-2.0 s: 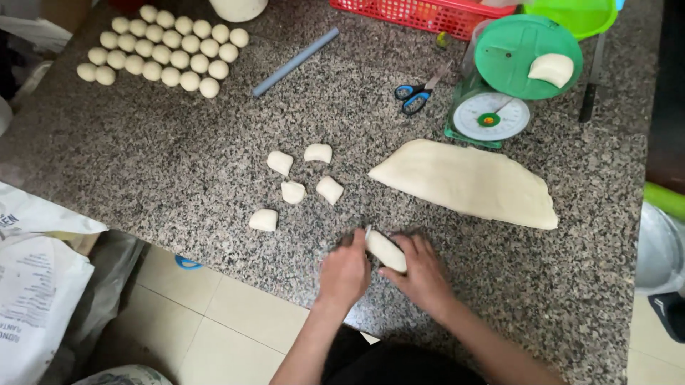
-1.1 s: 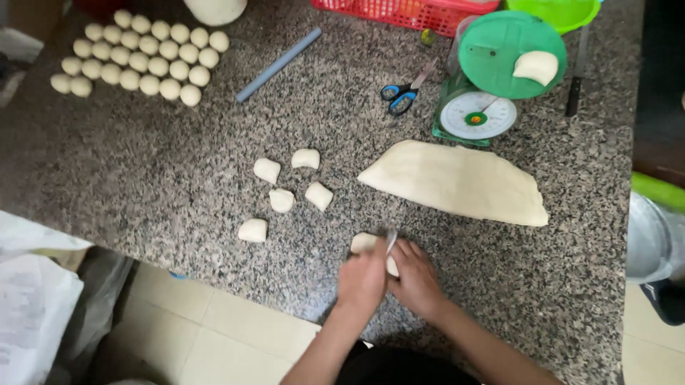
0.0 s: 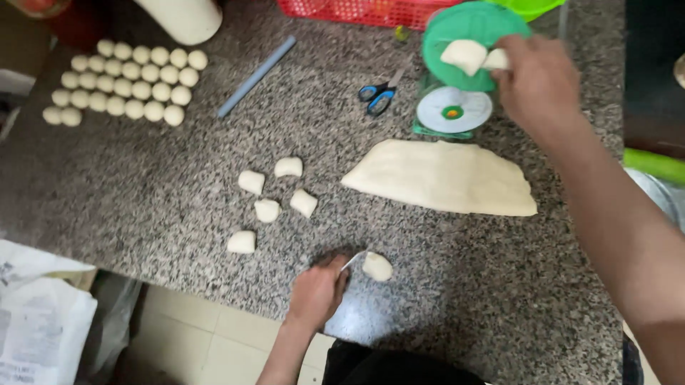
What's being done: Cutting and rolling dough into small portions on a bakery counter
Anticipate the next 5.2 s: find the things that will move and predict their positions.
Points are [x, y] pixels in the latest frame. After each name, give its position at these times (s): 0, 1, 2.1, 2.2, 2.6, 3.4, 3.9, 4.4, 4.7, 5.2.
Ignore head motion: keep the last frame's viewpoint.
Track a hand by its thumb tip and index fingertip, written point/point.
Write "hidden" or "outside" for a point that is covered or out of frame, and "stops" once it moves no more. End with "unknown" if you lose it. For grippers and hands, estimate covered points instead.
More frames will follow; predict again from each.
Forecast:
white plastic dough scraper: [354, 260] [312, 293] [284, 257] [294, 253] [319, 245] [473, 225] [540, 200] [442, 240] [386, 262] [325, 275]
small dough piece: [497, 60] [337, 268] [224, 216] stops
small dough piece: [463, 56] [463, 56] [463, 56] [463, 56] [463, 56] [581, 99] [546, 230] [529, 236] [463, 229] [195, 155]
small dough piece: [377, 266] [377, 266] [373, 269] [370, 278] [439, 186] [499, 55] stops
left hand: [345, 272]/[349, 256] [293, 305]/[303, 300] [286, 264]/[280, 254] [294, 262]/[290, 251] [315, 258]/[309, 252] [466, 240]/[464, 213] [531, 223]/[522, 199] [513, 245]/[517, 207] [386, 268]/[372, 256] [294, 264]/[283, 240]
right hand: [498, 71]/[501, 48] [330, 280]/[327, 262] [364, 275]/[372, 263] [361, 288]/[371, 277] [424, 193]/[441, 167] [593, 97]/[609, 71] [548, 230]/[546, 214] [525, 237]/[534, 223] [458, 235]/[457, 226] [175, 149]/[179, 136]

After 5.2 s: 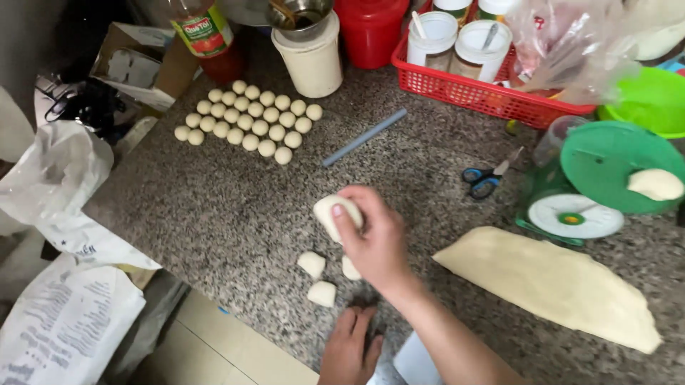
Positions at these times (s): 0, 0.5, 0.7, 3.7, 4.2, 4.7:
small dough piece: [336, 215] [305, 235] stops
left hand: [381, 338]/[374, 309] [360, 242]/[366, 231] [422, 146]/[424, 144] [237, 5]/[227, 2] outside outside
right hand: [336, 212]/[338, 199] [399, 204]/[409, 193] [445, 196]/[455, 186] unknown

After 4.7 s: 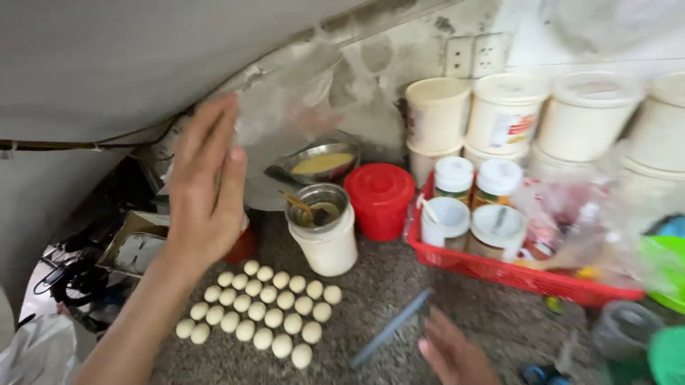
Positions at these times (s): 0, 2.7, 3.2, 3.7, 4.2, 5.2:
clear plastic sheet: [289, 123] outside outside outside outside outside
left hand: [237, 151]/[236, 102] outside outside outside outside outside
right hand: [424, 346]/[433, 310] outside outside outside outside outside

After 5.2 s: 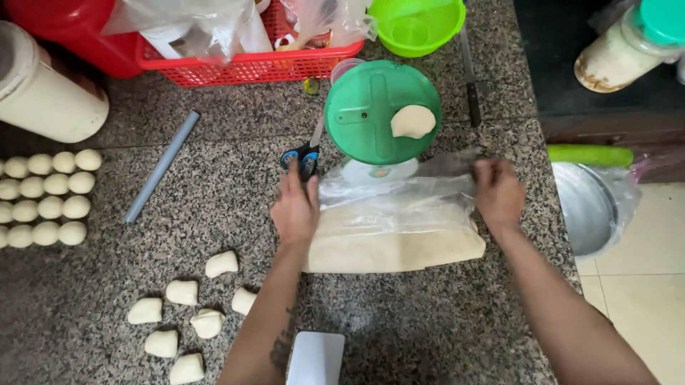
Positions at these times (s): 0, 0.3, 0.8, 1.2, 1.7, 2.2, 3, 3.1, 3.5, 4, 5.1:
white plastic dough scraper: [316, 359] [316, 359] [327, 365] [331, 322] hidden hidden [485, 236] hidden hidden hidden hidden
long dough strip: hidden hidden hidden hidden [420, 274] [421, 273] [422, 271] [403, 270] [420, 264] [415, 268] [384, 284]
left hand: [315, 178]/[297, 159] [388, 241]/[389, 213] [333, 325]/[293, 296] [345, 320]/[339, 307] [472, 247]/[491, 227] [466, 248]/[483, 232] [483, 247]/[496, 228] [443, 248]/[458, 229] [401, 258]/[425, 247] [402, 261]/[422, 252] [338, 267]/[355, 254]
right hand: [479, 165]/[484, 170] [414, 224]/[409, 200] [415, 214]/[412, 185] [473, 271]/[499, 252] [460, 252]/[488, 242] [461, 254]/[477, 247] [450, 277]/[476, 269] [443, 279]/[468, 271] [406, 255]/[429, 259] [401, 262]/[424, 267] [342, 267]/[372, 257]

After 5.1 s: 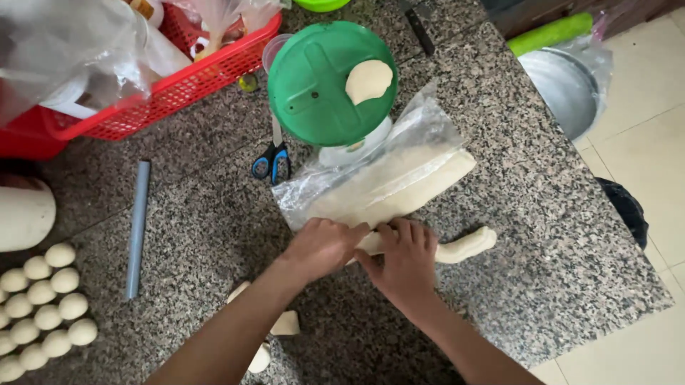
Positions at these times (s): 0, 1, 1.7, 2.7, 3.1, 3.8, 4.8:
white plastic dough scraper: hidden hidden [347, 345] [308, 249] [309, 241] [396, 279] [354, 313]
clear plastic sheet: [375, 171] [375, 171] [375, 171] [373, 170] [383, 170] [385, 200] [419, 229]
long dough strip: [401, 248] [406, 266] [410, 268] [451, 326] stops
left hand: [352, 251]/[362, 231] [301, 258]/[314, 253] [357, 336]/[352, 314] [308, 230]/[294, 234] [308, 223]/[297, 226] [411, 266]/[402, 264] [349, 294]/[338, 292]
right hand: [356, 249]/[380, 227] [328, 286]/[340, 251] [420, 316]/[407, 279] [461, 136]/[475, 120] [474, 130]/[465, 156] [420, 206]/[408, 170] [484, 206]/[488, 215]

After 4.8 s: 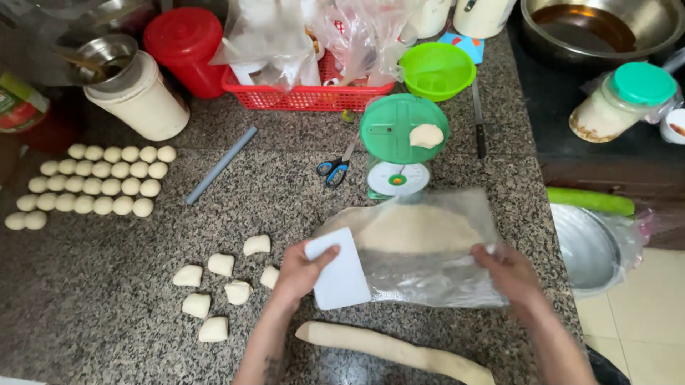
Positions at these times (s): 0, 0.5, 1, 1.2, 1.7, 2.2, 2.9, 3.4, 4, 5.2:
white plastic dough scraper: [337, 269] [339, 249] [364, 247] [336, 255] [260, 357] [293, 329] [330, 329] [319, 363] [308, 335] [290, 364]
small dough piece: [426, 136] [426, 136] [426, 136] [426, 136] [426, 136] [426, 136] [426, 136] [426, 136] [426, 136] [321, 305]
clear plastic sheet: [412, 248] [409, 219] [407, 222] stops
long dough strip: [398, 351] [398, 351] [398, 351] [398, 351] [398, 351] [410, 346] stops
small dough piece: hidden hidden hidden hidden hidden hidden [308, 330] [308, 330] [381, 148] [387, 137]
left hand: [342, 251]/[334, 251] [339, 232]/[332, 234] [359, 225]/[353, 223] [334, 239]/[329, 241] [262, 354]/[249, 343] [305, 353]/[297, 330] [331, 354]/[326, 334] [318, 377]/[314, 364] [304, 357]/[299, 332] [269, 379]/[284, 366]
right hand: [465, 245]/[468, 263] [459, 226]/[473, 235] [426, 222]/[429, 204] [401, 219]/[406, 203] [337, 262]/[336, 243] [332, 351]/[332, 321] [341, 341]/[335, 321] [324, 344]/[317, 311] [376, 158]/[382, 130] [319, 309]/[317, 292]

